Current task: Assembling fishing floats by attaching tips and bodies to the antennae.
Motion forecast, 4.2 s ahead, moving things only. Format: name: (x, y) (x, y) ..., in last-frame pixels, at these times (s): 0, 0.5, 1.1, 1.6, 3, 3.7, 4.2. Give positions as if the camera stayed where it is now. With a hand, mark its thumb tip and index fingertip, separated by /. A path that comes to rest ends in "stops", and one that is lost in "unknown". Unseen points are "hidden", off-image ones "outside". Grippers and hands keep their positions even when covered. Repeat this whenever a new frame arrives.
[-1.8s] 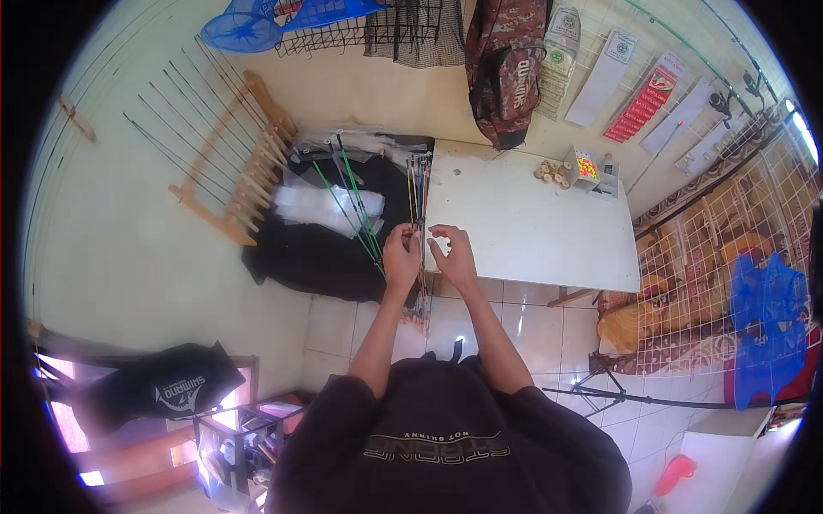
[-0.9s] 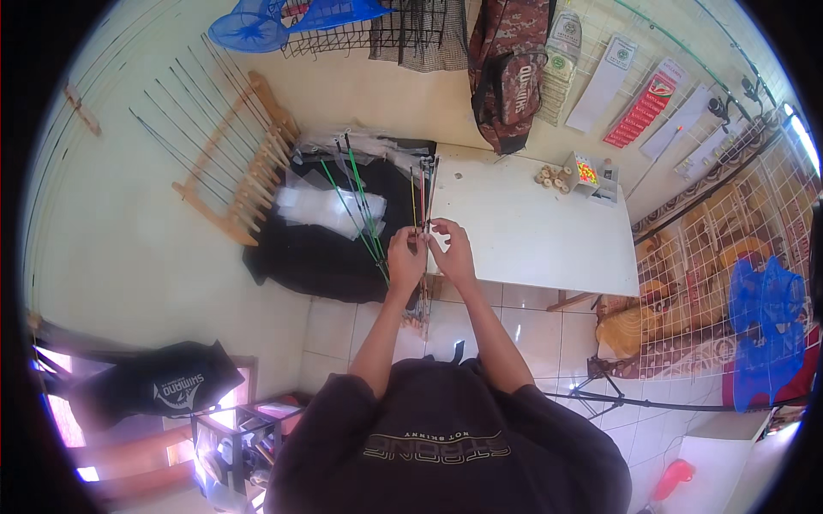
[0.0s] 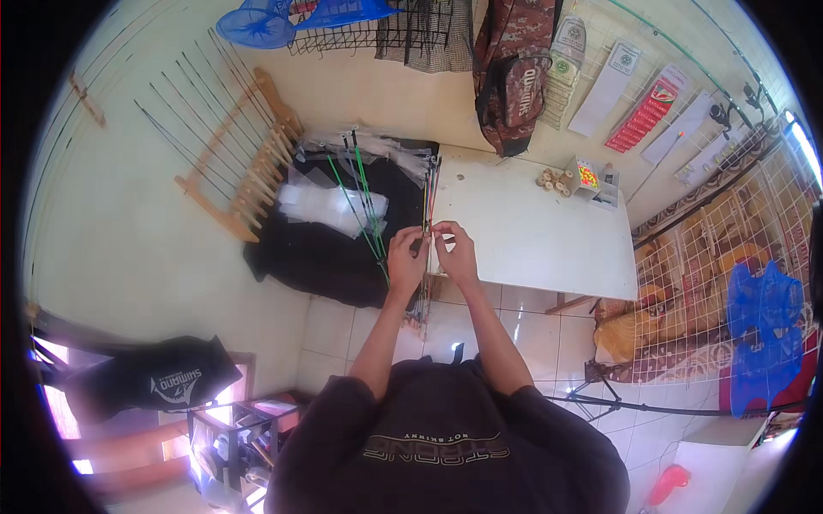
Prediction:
red fishing rod with wooden handle: (432, 216) (435, 215) (445, 220) (461, 230) (564, 217) (587, 188) (602, 152)
left hand: (426, 241)/(425, 234) (425, 241)/(423, 233) (425, 243)/(415, 235) (445, 263)/(438, 259) (549, 254)/(548, 249) (575, 257)/(577, 238) (587, 229)/(588, 223)
right hand: (433, 235)/(436, 228) (431, 236)/(433, 230) (440, 239)/(441, 233) (456, 245)/(455, 235) (547, 264)/(547, 247) (586, 250)/(583, 242) (601, 223)/(598, 213)

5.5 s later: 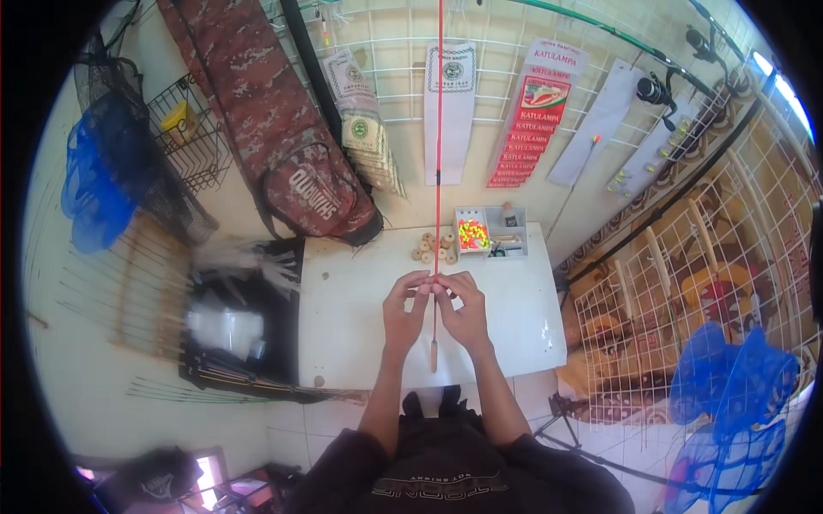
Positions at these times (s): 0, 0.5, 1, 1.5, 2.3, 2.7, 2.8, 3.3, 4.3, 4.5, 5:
red fishing rod with wooden handle: (438, 180) (451, 153) (444, 134) (443, 123) (422, 125) (418, 134) (418, 138) (416, 147) (421, 152) stops
left hand: (424, 285)/(425, 276) (444, 273)/(441, 262) (436, 259)/(434, 248) (432, 247)/(430, 239) (429, 237)/(427, 229) (416, 235)/(413, 230) (417, 238)/(414, 234) (423, 242)/(420, 238) (431, 272)/(419, 254) (431, 280)/(416, 258) (429, 289)/(415, 270)
right hand: (435, 288)/(433, 277) (448, 258)/(442, 248) (440, 250)/(437, 242) (436, 235)/(434, 225) (441, 233)/(438, 227) (440, 241)/(437, 236) (440, 242)/(437, 235) (440, 246)/(438, 239) (453, 273)/(452, 256) (447, 282)/(449, 258) (447, 282)/(447, 257)

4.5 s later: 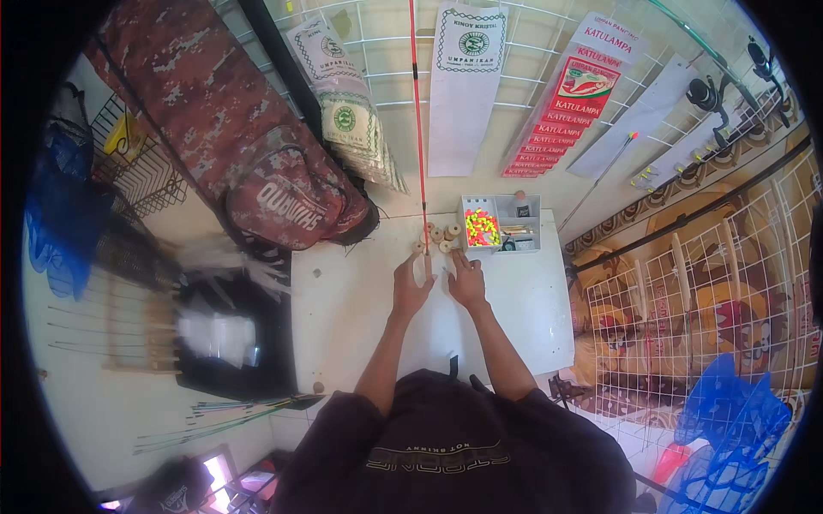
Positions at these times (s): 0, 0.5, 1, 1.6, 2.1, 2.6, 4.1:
small wooden spool of fishing line: (445, 245) (445, 249) (452, 266) (438, 278) (435, 284) (434, 287) (426, 288)
left hand: (433, 277)/(417, 253) (432, 285)/(415, 264) (429, 289)/(411, 268) (438, 287)/(427, 275) (440, 291)/(431, 275) (438, 294)/(432, 279) (427, 292)/(426, 278)
right hand: (451, 276)/(453, 250) (450, 274)/(450, 247) (454, 274)/(452, 257) (451, 282)/(442, 264) (447, 288)/(444, 279) (444, 290)/(444, 284) (437, 288)/(440, 282)

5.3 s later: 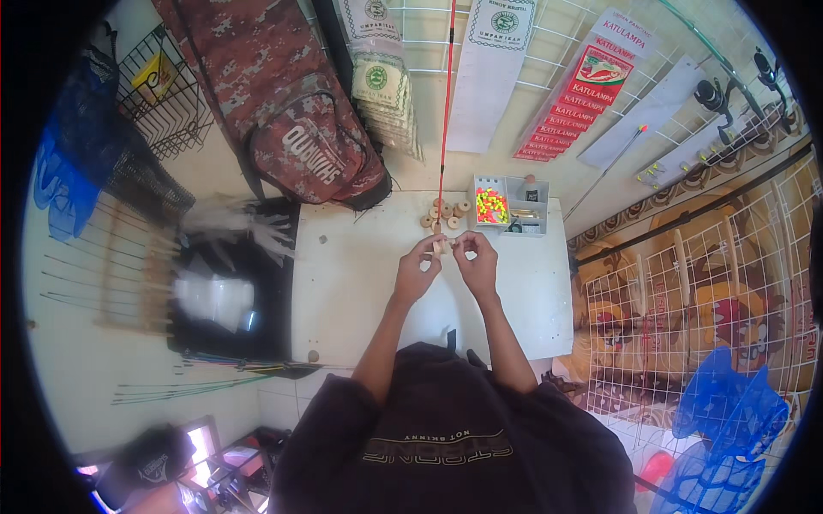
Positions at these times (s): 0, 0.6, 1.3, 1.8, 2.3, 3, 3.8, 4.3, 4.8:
small wooden spool of fishing line: (436, 248) (423, 241) (422, 244) (430, 246) (431, 248) (408, 243) (432, 248) (432, 249) (415, 242)
left hand: (435, 260)/(440, 237) (425, 249)/(423, 232) (421, 250)/(420, 235) (429, 259)/(427, 239) (428, 259)/(426, 238) (409, 251)/(406, 237) (426, 261)/(429, 238) (428, 263)/(430, 240) (414, 253)/(412, 236)
right hand: (455, 245)/(459, 240) (449, 252)/(451, 248) (467, 245)/(471, 242) (473, 248)/(477, 244) (445, 253)/(444, 249) (478, 241)/(479, 234) (445, 252)/(444, 241) (444, 253)/(444, 247) (473, 240)/(473, 236)

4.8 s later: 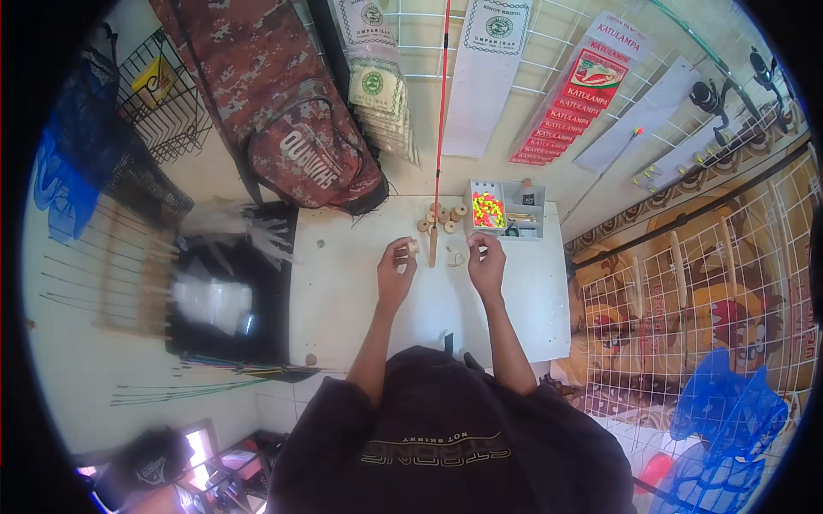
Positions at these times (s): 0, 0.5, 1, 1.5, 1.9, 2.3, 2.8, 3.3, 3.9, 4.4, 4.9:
small wooden spool of fishing line: (413, 247) (430, 252) (425, 246) (423, 244) (402, 239) (416, 243) (425, 241) (420, 248) (439, 253) (488, 249) (510, 236)
left hand: (412, 257)/(410, 240) (427, 261)/(428, 243) (426, 256)/(424, 239) (421, 257)/(422, 239) (404, 251)/(399, 234) (415, 256)/(415, 238) (421, 254)/(421, 236) (419, 258)/(417, 242) (438, 262)/(435, 247) (477, 264)/(477, 244) (501, 253)/(502, 228)
right hand: (471, 244)/(471, 241) (441, 261)/(440, 226) (444, 249)/(446, 232) (444, 249)/(441, 242) (471, 236)/(469, 233) (465, 244)/(468, 217) (444, 245)/(440, 236) (472, 243)/(465, 235) (499, 267)/(494, 236) (496, 260)/(494, 247) (503, 251)/(504, 236)

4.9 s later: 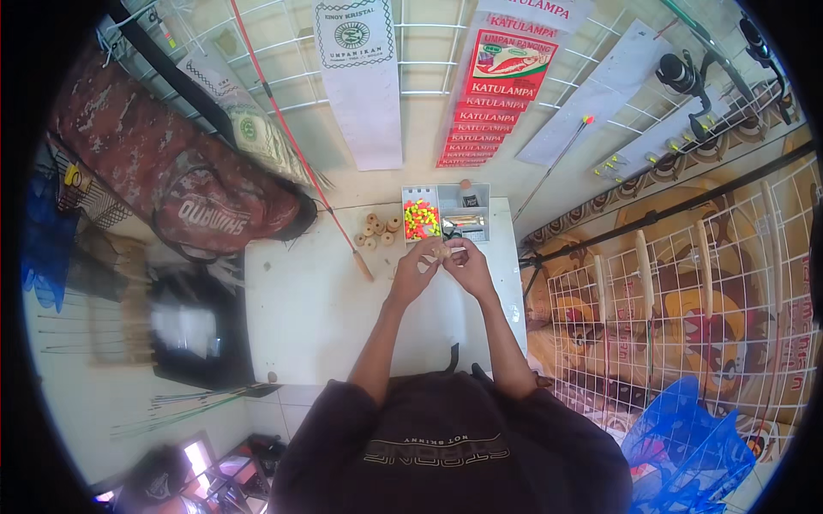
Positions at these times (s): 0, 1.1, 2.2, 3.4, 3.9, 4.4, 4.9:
left hand: (440, 263)/(439, 237) (418, 252)/(420, 247) (413, 273)/(416, 265) (422, 294)/(423, 285) (427, 275)/(425, 268) (397, 265)/(395, 259) (362, 264)/(362, 260)
right hand: (443, 261)/(444, 244) (448, 254)/(449, 232) (449, 254)/(454, 246) (448, 282)/(446, 281) (436, 273)/(435, 272) (414, 272)/(418, 267) (369, 273)/(368, 259)

